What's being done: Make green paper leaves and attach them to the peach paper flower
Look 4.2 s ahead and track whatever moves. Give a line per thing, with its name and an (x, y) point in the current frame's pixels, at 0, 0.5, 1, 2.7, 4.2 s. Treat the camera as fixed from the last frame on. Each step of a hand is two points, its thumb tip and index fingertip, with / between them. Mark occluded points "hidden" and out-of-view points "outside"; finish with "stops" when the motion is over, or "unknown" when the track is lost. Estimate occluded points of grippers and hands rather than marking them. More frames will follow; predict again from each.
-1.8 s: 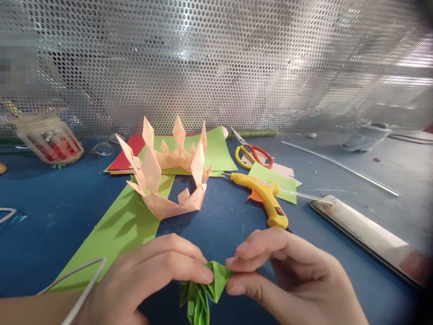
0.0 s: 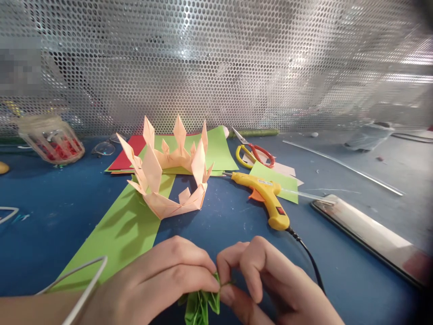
folded green paper leaf: (202, 295) (201, 306) (196, 300) (197, 254) (210, 256)

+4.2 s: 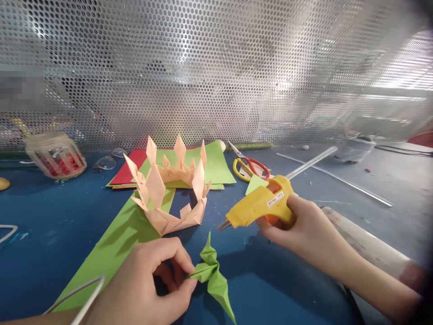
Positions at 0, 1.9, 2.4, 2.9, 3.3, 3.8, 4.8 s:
yellow hot glue gun: (264, 204) (258, 238) (259, 237) (260, 235) (261, 234) (263, 233) (264, 231)
left hand: (191, 275)/(186, 283) (187, 278)/(185, 292) stops
right hand: (258, 218)/(271, 222) (263, 235)/(265, 245) unknown

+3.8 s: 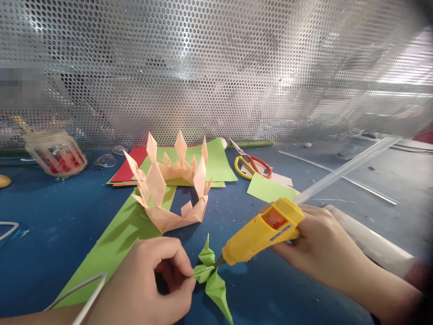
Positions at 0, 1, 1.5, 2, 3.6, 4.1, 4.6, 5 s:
yellow hot glue gun: (265, 231) (266, 228) (268, 228) (270, 229) (274, 238) (279, 241) (279, 241) (283, 242)
left hand: (188, 277)/(183, 287) (188, 277)/(184, 288) (187, 278)/(182, 288) (183, 277)/(181, 284) (187, 275)/(183, 281) (187, 274)/(182, 282) (187, 271)/(182, 280) (189, 266)/(184, 275)
right hand: (272, 226)/(280, 243) (275, 223)/(278, 239) (274, 224)/(280, 239) (279, 221)/(281, 238) (276, 225)/(276, 241) (277, 223)/(269, 232) (279, 226)/(272, 235) (277, 223)/(269, 228)

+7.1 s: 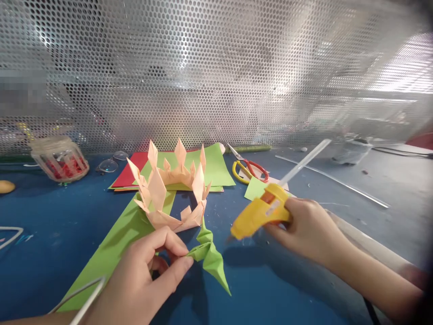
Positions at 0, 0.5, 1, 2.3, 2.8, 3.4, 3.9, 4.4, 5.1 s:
folded green paper leaf: (208, 253) (203, 254) (213, 271) (234, 259) (259, 242) hidden (293, 268) (297, 298) (285, 279)
peach paper flower crown: (172, 192) (172, 192) (172, 192) hidden (181, 165) (162, 175) (174, 204) (197, 207) (209, 213)
yellow hot glue gun: (265, 209) (273, 200) stops
left hand: (190, 256)/(180, 267) (206, 260)/(180, 285) (208, 287)/(192, 322) unknown
right hand: (270, 217)/(287, 225) (263, 219)/(259, 224) (222, 296)/(209, 296) (231, 257)/(231, 246) (256, 241)/(255, 217) unknown

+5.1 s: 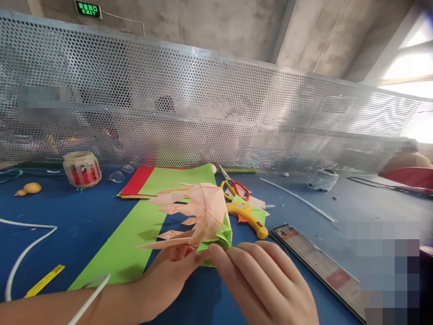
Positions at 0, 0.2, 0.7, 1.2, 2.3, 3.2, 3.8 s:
folded green paper leaf: (220, 239) (219, 236) (216, 227) (220, 231) (217, 229) (218, 232) (225, 220)
peach paper flower crown: (194, 217) (194, 217) (196, 217) (200, 219) (198, 219) (200, 217) (205, 218)
left hand: (220, 240)/(223, 235) (224, 249)/(225, 249) (210, 223)/(209, 239) (210, 220)/(214, 238) (211, 230)/(216, 233) (216, 242)/(214, 241) (209, 219)/(209, 240)
right hand: (235, 265)/(212, 252) (229, 265)/(208, 250) (229, 237)/(214, 239) (220, 228)/(208, 229) (210, 246)/(216, 247) (215, 236)/(221, 251) (225, 222)/(223, 240)

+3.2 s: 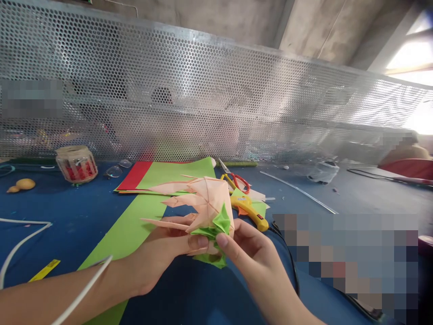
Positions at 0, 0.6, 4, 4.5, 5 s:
folded green paper leaf: (218, 227) (225, 214) (244, 234) (240, 210) (239, 203)
peach paper flower crown: (200, 212) (204, 213) (220, 188) (212, 193) (211, 198)
left hand: (216, 237)/(214, 236) (209, 214)/(209, 235) unknown
right hand: (215, 231)/(221, 246) (225, 217)/(224, 234) (240, 243)/(235, 234) (238, 216)/(231, 216) (235, 211)/(241, 216)

